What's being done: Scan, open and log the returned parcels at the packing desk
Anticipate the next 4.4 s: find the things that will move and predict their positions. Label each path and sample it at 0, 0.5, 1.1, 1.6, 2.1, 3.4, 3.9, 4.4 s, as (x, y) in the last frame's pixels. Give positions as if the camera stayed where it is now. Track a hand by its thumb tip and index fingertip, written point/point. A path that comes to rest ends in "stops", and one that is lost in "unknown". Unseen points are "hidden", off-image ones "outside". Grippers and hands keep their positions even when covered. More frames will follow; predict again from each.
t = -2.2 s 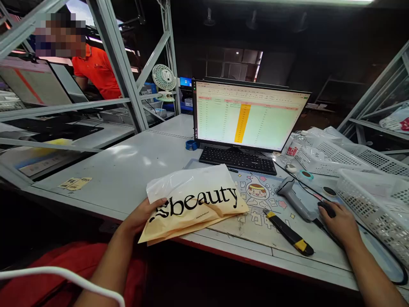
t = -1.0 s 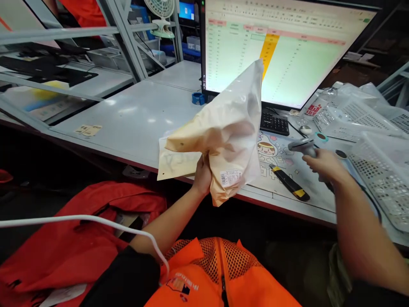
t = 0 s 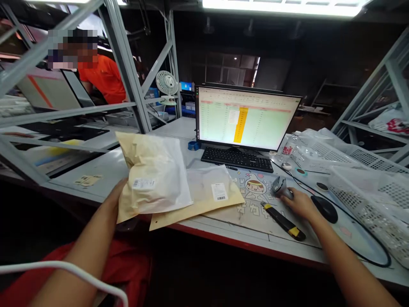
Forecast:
yellow and white beauty pouch: (152, 175) (152, 185) (152, 185) (148, 185) (153, 185) (153, 186) (158, 195) (144, 225)
flat yellow and white pouch with barcode label: (206, 193) (206, 190) (202, 189) (208, 189) (208, 189) (206, 191) (216, 192) (224, 193)
gray barcode scanner: (281, 188) (280, 188) (253, 189) (278, 178) (284, 186) stops
black and yellow utility knife: (284, 222) (284, 222) (284, 222) (284, 222) hidden (270, 198) (274, 205) (274, 205)
left hand: (142, 172)/(143, 177) (211, 209)/(208, 189) (217, 218)/(215, 196) (190, 208)/(183, 183) (184, 198)/(182, 185) (177, 194)/(177, 190) (184, 226)/(190, 203) (163, 243)/(186, 230)
right hand: (281, 196)/(284, 191) (280, 197)/(285, 190) (254, 200)/(256, 199) (270, 178)/(277, 176) (251, 169)/(255, 162) (272, 199)/(270, 191) unknown

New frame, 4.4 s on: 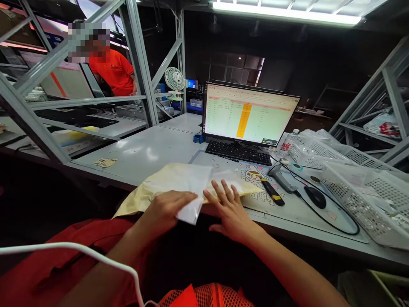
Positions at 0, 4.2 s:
left hand: (179, 207)/(198, 200) (151, 181)/(161, 180)
right hand: (213, 229)/(205, 192) (199, 178)/(201, 169)

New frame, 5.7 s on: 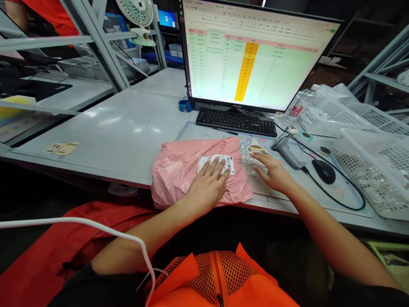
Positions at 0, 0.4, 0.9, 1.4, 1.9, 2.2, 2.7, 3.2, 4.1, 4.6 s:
gray barcode scanner: (286, 151) (286, 151) (286, 151) (283, 146) (274, 154) (271, 149) (289, 134) (292, 153) stops
left hand: (227, 187)/(230, 169) (245, 198)/(242, 179) (242, 200)/(240, 183) (247, 201)/(244, 183) (253, 203)/(251, 186) (253, 204)/(253, 188) (219, 203)/(223, 171) (219, 201)/(222, 172) (217, 205)/(223, 172) (155, 203)/(174, 181)
right hand: (255, 166)/(250, 155) (239, 156)/(240, 154) (226, 154)/(230, 158) (280, 158)/(289, 150) (274, 170)/(275, 166) (272, 162)/(275, 159) (276, 139)/(283, 134) (247, 135)/(256, 124) (245, 132)/(251, 124) (247, 130)/(249, 123)

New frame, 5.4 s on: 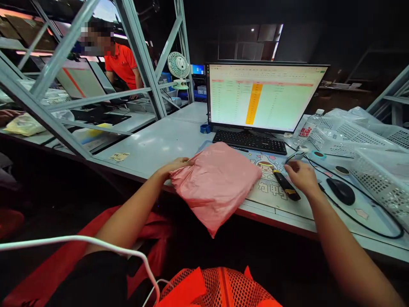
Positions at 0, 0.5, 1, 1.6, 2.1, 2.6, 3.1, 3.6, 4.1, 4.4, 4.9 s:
black and yellow utility knife: (286, 185) (282, 166) (226, 180) (282, 176) (287, 185) (287, 185) (287, 185) (287, 185) (285, 175) (222, 187) (284, 175)
pink plastic mailer bag: (216, 183) (219, 184) (215, 186) (215, 182) (207, 182) (207, 184) (210, 198) (213, 200) (213, 196) (213, 196) (211, 190)
left hand: (198, 158)/(192, 162) (212, 179)/(210, 175) (208, 170)/(209, 174) (218, 170)/(213, 166) (204, 146)/(203, 148) (191, 145)/(189, 146) (220, 196)/(215, 178) (210, 186)/(205, 173) (203, 173)/(206, 173) (206, 168)/(207, 171) (203, 167)/(203, 172)
right hand: (283, 165)/(285, 163) (283, 169)/(278, 161) (224, 182)/(221, 180) (280, 176)/(282, 172) (209, 186)/(217, 192) (229, 219)/(240, 231) (230, 191)/(239, 192) (263, 183)/(266, 185) (280, 179)/(278, 169) (226, 190)/(220, 184) (280, 177)/(281, 170)

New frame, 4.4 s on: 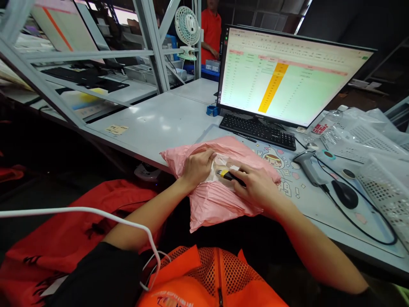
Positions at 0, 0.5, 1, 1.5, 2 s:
black and yellow utility knife: (231, 177) (296, 172) (305, 191) stops
pink plastic mailer bag: (217, 183) (216, 177) (212, 178) (206, 171) (208, 167)
left hand: (214, 154)/(213, 157) (210, 153)/(208, 157) (237, 157)/(235, 158) (225, 137)/(226, 139) (188, 101)/(183, 105)
right hand: (234, 180)/(227, 172) (291, 173)/(291, 166) (263, 174)/(259, 166) (221, 171)/(219, 157) (225, 211)/(229, 221)

